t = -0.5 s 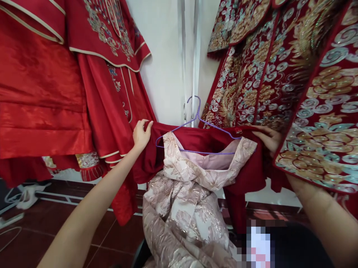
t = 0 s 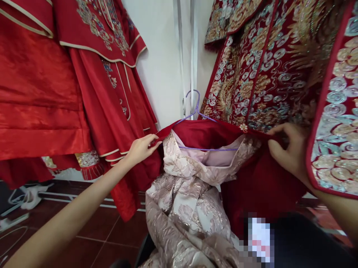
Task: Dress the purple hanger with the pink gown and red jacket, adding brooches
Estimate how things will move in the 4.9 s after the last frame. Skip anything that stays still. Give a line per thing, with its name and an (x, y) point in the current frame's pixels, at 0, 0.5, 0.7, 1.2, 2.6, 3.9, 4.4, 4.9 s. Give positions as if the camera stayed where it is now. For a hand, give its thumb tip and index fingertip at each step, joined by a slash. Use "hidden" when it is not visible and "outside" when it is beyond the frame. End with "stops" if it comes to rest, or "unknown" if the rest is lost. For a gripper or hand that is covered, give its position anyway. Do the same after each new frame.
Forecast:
red jacket with flower clasps: (204, 140) (202, 145) (204, 152) (203, 153) (203, 160) stops
left hand: (160, 144)/(159, 141) (185, 141)/(183, 139) (190, 151)/(190, 144) (189, 145)/(189, 140) (196, 153)/(195, 151) (195, 153)/(196, 152) (189, 169)/(192, 162) (191, 179)/(195, 171)
right hand: (269, 141)/(268, 137) (213, 154)/(215, 141) (197, 164)/(195, 152) (198, 149)/(198, 146) (200, 148)/(196, 146) (198, 156)/(202, 139) (213, 177)/(210, 167) (180, 178)/(172, 170)

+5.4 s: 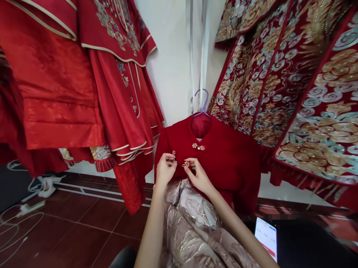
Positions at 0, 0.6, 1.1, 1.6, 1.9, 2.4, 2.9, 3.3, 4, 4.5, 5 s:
left hand: (175, 162)/(173, 157) (176, 160)/(174, 155) (177, 160)/(175, 155) (177, 157)/(175, 154) (176, 157)/(175, 155) (167, 166)/(168, 163) (172, 183)/(170, 178) (174, 182)/(174, 178) (179, 182)/(176, 178) (176, 182)/(177, 180) (166, 178)/(167, 173)
right hand: (186, 167)/(186, 161) (180, 159)/(180, 154) (181, 156)/(178, 152) (180, 156)/(177, 153) (180, 155)/(178, 153) (187, 167)/(185, 163) (191, 184)/(191, 180) (187, 188)/(188, 187) (181, 180)/(181, 178) (182, 181)/(181, 179) (185, 181)/(185, 179)

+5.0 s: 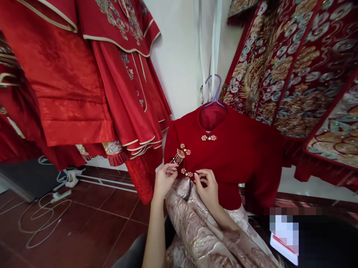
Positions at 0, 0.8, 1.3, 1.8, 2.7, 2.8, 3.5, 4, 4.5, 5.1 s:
left hand: (177, 172)/(178, 167) (187, 178)/(186, 175) (190, 177)/(187, 175) (187, 165)/(184, 163) (185, 148)/(188, 148) (185, 146)/(187, 146) (187, 148)/(187, 148) (207, 141)/(207, 140) (215, 138)/(214, 138) (214, 136)/(212, 136)
right hand: (197, 176)/(197, 173) (198, 177)/(195, 173) (195, 179)/(194, 174) (195, 182)/(195, 180) (199, 180)/(196, 177) (199, 180)/(196, 176) (199, 180)/(197, 176) (199, 181)/(198, 178) (199, 182)/(198, 178) (218, 171)/(219, 170)

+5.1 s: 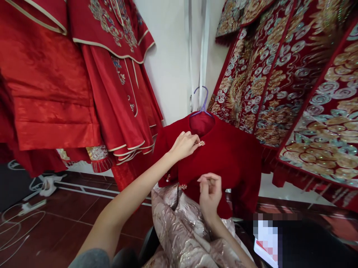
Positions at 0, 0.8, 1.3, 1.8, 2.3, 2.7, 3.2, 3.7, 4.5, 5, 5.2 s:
pink brocade gown: (186, 222) (186, 222) (186, 222) (186, 222) (186, 222) (191, 209) (198, 195) (195, 200) (199, 204) (196, 200) (196, 200)
red jacket with flower clasps: (207, 158) (210, 159) (206, 164) (209, 138) (237, 185) (159, 172) stops
purple wire hanger: (202, 111) (202, 111) (202, 111) (202, 111) (202, 111) (202, 111) (203, 120) stops
left hand: (201, 143)/(199, 143) (201, 144)/(200, 146) (171, 139)/(173, 120) (158, 130)/(158, 124) (164, 151)/(162, 151) (158, 140)/(157, 135) (171, 127)/(172, 128) (176, 146)/(177, 148) (176, 134)/(176, 137) stops
right hand: (204, 178)/(204, 176) (214, 174)/(214, 174) (204, 141)/(226, 123) (258, 132)/(258, 124) (246, 159)/(249, 153) unknown

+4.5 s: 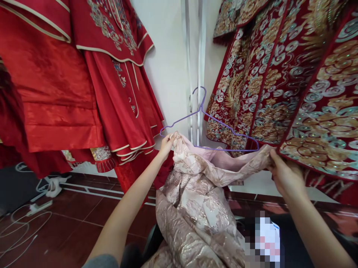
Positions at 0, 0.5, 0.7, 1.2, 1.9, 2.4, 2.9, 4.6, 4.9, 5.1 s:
pink brocade gown: (199, 199) (197, 198) (197, 197) (196, 197) (195, 195) (194, 192) stops
red jacket with flower clasps: (163, 171) (163, 171) (163, 171) (163, 171) (163, 171) (163, 171) (163, 171) (159, 169) (158, 163) (159, 161)
left hand: (176, 134)/(177, 137) (175, 135)/(177, 137) (176, 135)/(177, 137) (179, 137)/(180, 139) (161, 144)/(161, 145) (160, 142)/(161, 140) (168, 130)/(168, 129) (166, 158)/(164, 156) (166, 149)/(165, 151) (166, 142)/(166, 144)

